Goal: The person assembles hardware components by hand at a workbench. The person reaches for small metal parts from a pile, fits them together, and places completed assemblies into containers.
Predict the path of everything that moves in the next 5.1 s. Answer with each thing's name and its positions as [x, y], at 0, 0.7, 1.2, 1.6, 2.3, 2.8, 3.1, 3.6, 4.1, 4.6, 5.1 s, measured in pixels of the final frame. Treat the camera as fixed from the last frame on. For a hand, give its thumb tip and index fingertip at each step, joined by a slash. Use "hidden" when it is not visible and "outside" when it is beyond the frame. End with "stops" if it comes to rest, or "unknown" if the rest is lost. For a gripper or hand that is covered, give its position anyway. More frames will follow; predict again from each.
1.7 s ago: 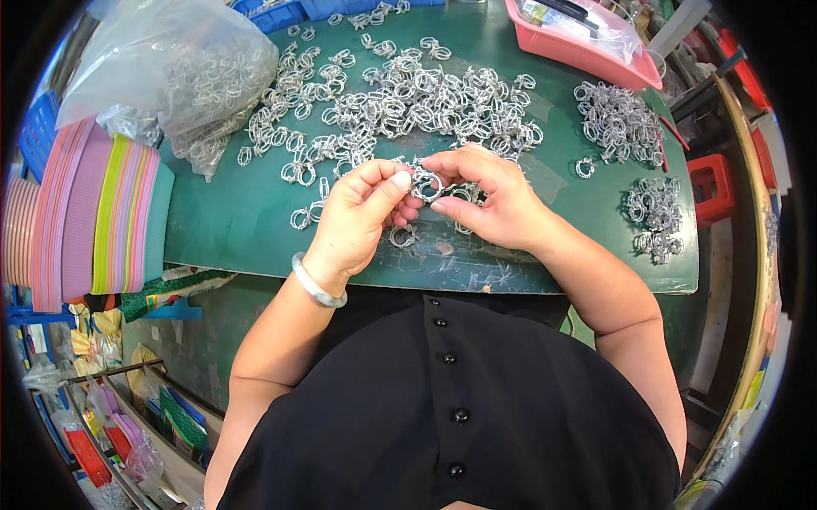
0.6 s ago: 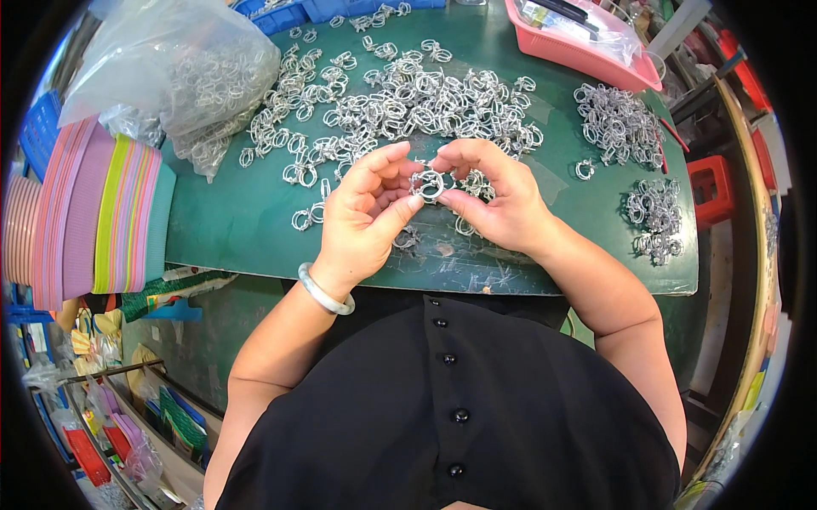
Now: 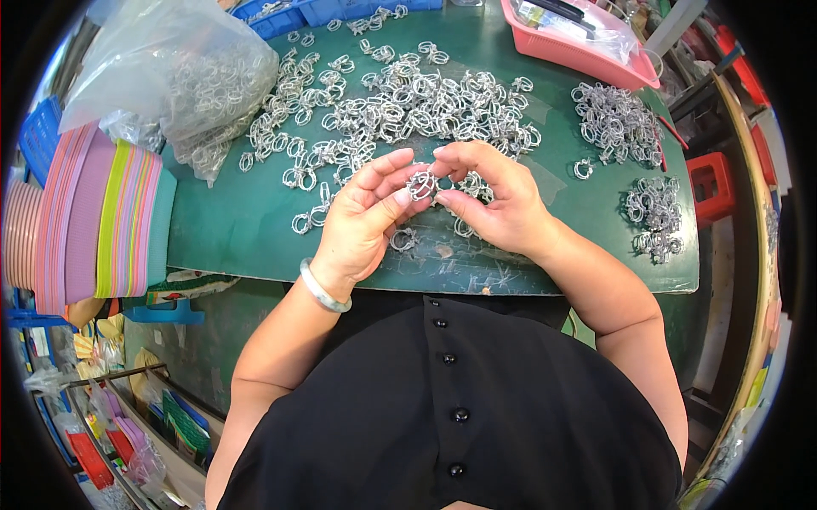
left hand: [407, 189]/[409, 154] [406, 199]/[394, 153] [416, 204]/[397, 154] [415, 205]/[397, 154] [379, 207]/[383, 186] [381, 209]/[387, 189] [384, 212]/[389, 192] [381, 212]/[389, 192] [390, 212]/[396, 192] [394, 213]/[399, 195] [423, 210]/[429, 188]
right hand: [445, 196]/[440, 155] [444, 191]/[442, 178] [448, 182]/[438, 178] [447, 183]/[445, 180] [633, 114]/[634, 112] [587, 173]/[599, 158] [579, 181]/[594, 166] [585, 174]/[597, 159] [554, 157]/[562, 140] [535, 150]/[543, 146] [512, 143]/[524, 139]

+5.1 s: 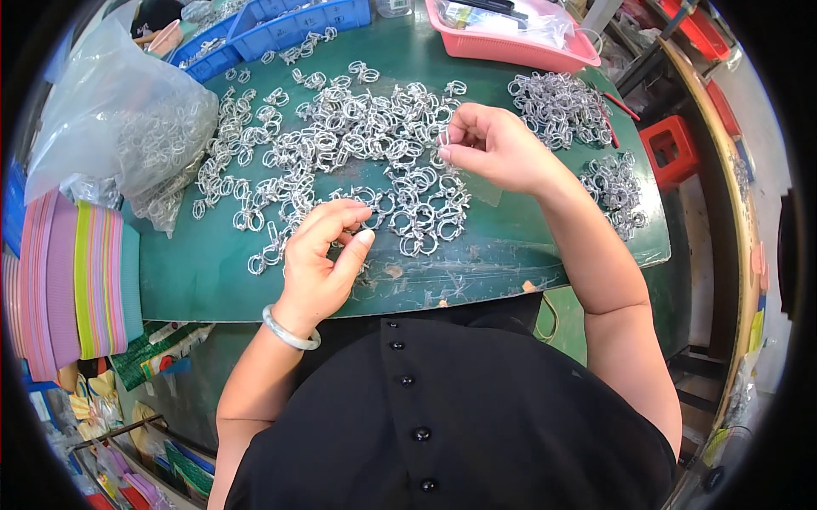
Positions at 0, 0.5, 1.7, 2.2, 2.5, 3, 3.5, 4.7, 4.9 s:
silver wire hose clamp: [443, 143] [392, 198] [384, 201] [385, 209] [385, 208] [383, 208] [380, 206] [354, 240] [359, 238]
silver wire hose clamp: hidden hidden hidden hidden hidden hidden hidden [410, 196] [402, 211]
left hand: [367, 235]/[369, 213] [400, 217]/[393, 177] [382, 220]/[375, 184] [386, 225]/[380, 185] [382, 226]/[362, 170] [384, 226]/[360, 164] [379, 224]/[353, 165] [388, 234]/[383, 197] [399, 234]/[392, 194]
right hand: [449, 152]/[460, 145] [394, 185]/[402, 207] [402, 190]/[392, 192] [402, 213]/[399, 202] [402, 217]/[395, 190] [406, 213]/[390, 172] [406, 211]/[389, 167] [427, 201]/[434, 197] [415, 205]/[422, 207]

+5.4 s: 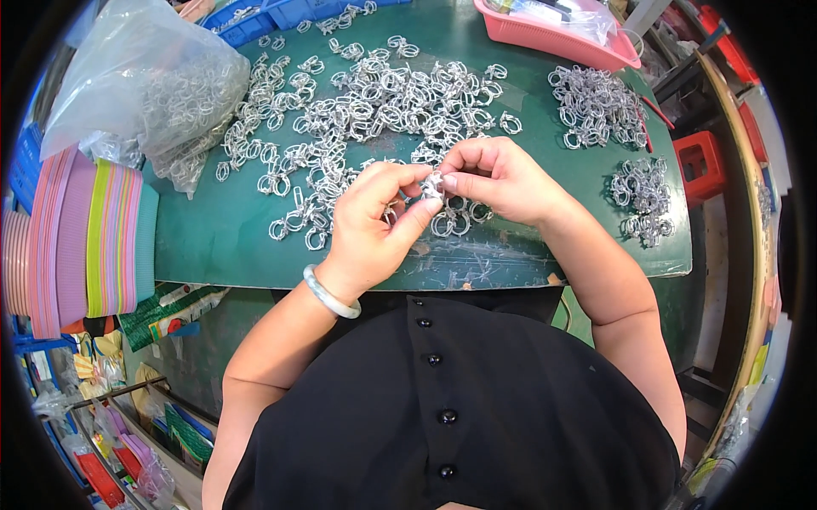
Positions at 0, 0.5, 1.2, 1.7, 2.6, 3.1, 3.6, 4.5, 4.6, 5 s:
silver wire hose clamp: [391, 212] [390, 216] [390, 223] [382, 205] [370, 198] [376, 203] hidden hidden hidden [375, 200]
silver wire hose clamp: [431, 186] [427, 186] [426, 188] [425, 187] [376, 167] [385, 197] hidden hidden hidden hidden
silver wire hose clamp: hidden hidden hidden hidden hidden [421, 160] [410, 174] [417, 175] stops
left hand: [431, 205]/[429, 175] [410, 193]/[421, 165] [394, 167]/[421, 168] [424, 205]/[411, 151] [359, 168]/[382, 150] [371, 177]/[382, 162] [402, 185]/[400, 153] [404, 187]/[405, 156] [403, 189]/[402, 158] [412, 198]/[407, 173]
right hand: [443, 181]/[442, 185] [448, 176]/[447, 180] [445, 186]/[448, 182] [445, 194]/[440, 172] [465, 151]/[457, 141] [432, 172]/[429, 157] [445, 186]/[430, 176] [436, 186]/[425, 169] [435, 183]/[430, 168] [438, 189]/[438, 178]

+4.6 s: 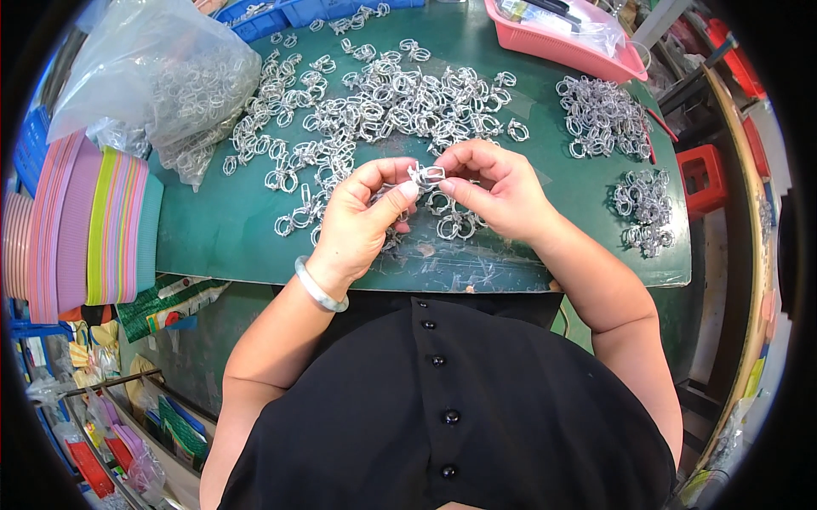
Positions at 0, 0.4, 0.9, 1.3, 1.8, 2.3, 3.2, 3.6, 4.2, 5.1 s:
silver wire hose clamp: hidden [384, 200] [406, 217] [407, 211] [376, 200] [379, 200] [397, 201] [393, 200] [388, 198] [384, 204]
silver wire hose clamp: [428, 176] [425, 179] [424, 174] [420, 169] [377, 177] hidden hidden hidden hidden hidden
silver wire hose clamp: hidden hidden hidden hidden hidden [448, 173] [441, 172] [439, 176] [432, 178] [430, 182]
left hand: [412, 190]/[412, 160] [420, 199]/[416, 175] [409, 187]/[420, 167] [403, 182]/[418, 161] [345, 160]/[379, 153] [361, 170]/[387, 157] [437, 202]/[434, 182] [430, 192]/[426, 182] [423, 197]/[412, 170] [420, 199]/[416, 169]
right hand: [443, 186]/[439, 170] [446, 191]/[447, 180] [450, 187]/[448, 163] [451, 183]/[451, 163] [456, 175]/[451, 158] [464, 175]/[461, 167] [458, 167]/[447, 154] [453, 179]/[451, 167] [449, 192]/[441, 158] [444, 190]/[438, 174]

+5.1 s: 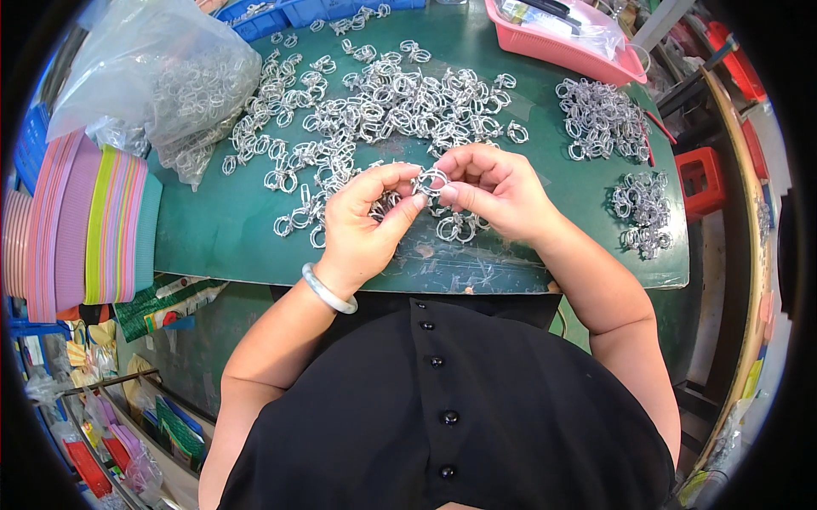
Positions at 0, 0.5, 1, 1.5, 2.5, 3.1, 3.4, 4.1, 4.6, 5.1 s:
silver wire hose clamp: [384, 205] [381, 202] [384, 200] [363, 222] [371, 231] hidden hidden hidden hidden hidden
silver wire hose clamp: [430, 184] [425, 184] [429, 186] [373, 165] hidden hidden hidden hidden hidden hidden
silver wire hose clamp: hidden hidden hidden hidden [450, 181] [433, 183] [433, 194] [440, 174] [439, 175] [433, 173]
left hand: [420, 200]/[416, 170] [422, 203]/[407, 162] [424, 203]/[404, 149] [352, 171]/[381, 145] [366, 165]/[390, 167] [424, 182]/[433, 174] [430, 185]/[434, 183] [417, 175]/[427, 183] [416, 174]/[422, 179] [405, 167]/[416, 178]
right hand: [444, 192]/[438, 175] [446, 194]/[444, 179] [446, 192]/[440, 165] [457, 176]/[449, 160] [463, 181]/[459, 168] [448, 182]/[445, 179] [448, 201]/[430, 181] [456, 164]/[457, 159] [460, 162]/[456, 161] [457, 169]/[451, 166]

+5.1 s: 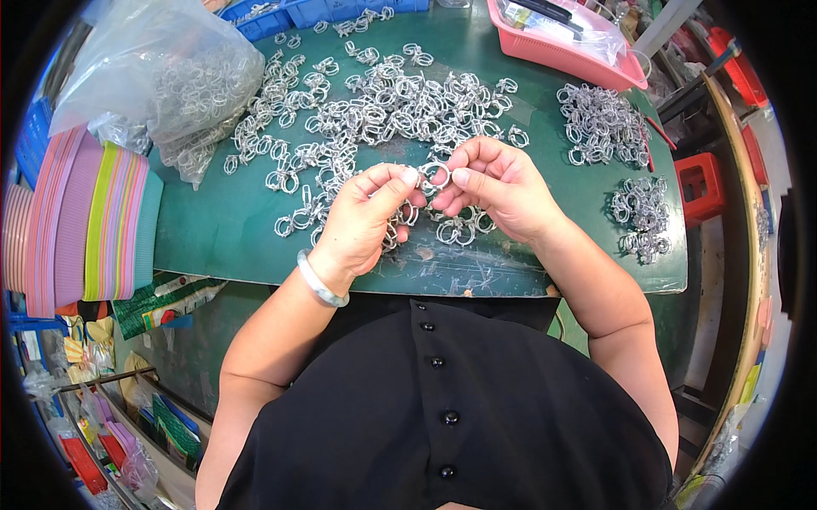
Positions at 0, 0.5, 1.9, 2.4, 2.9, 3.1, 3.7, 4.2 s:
silver wire hose clamp: [434, 176] [434, 176] [424, 170] [377, 162] hidden hidden hidden hidden
left hand: [407, 170]/[418, 181] [403, 170]/[421, 173] [416, 189]/[421, 160] [346, 159]/[373, 166] unknown
right hand: [458, 172]/[452, 170] [457, 176]/[454, 171] [460, 186]/[452, 162] [466, 194]/[457, 176] [463, 188]/[459, 176] [466, 172]/[464, 161] [484, 160]/[486, 152] [467, 173]/[469, 166]

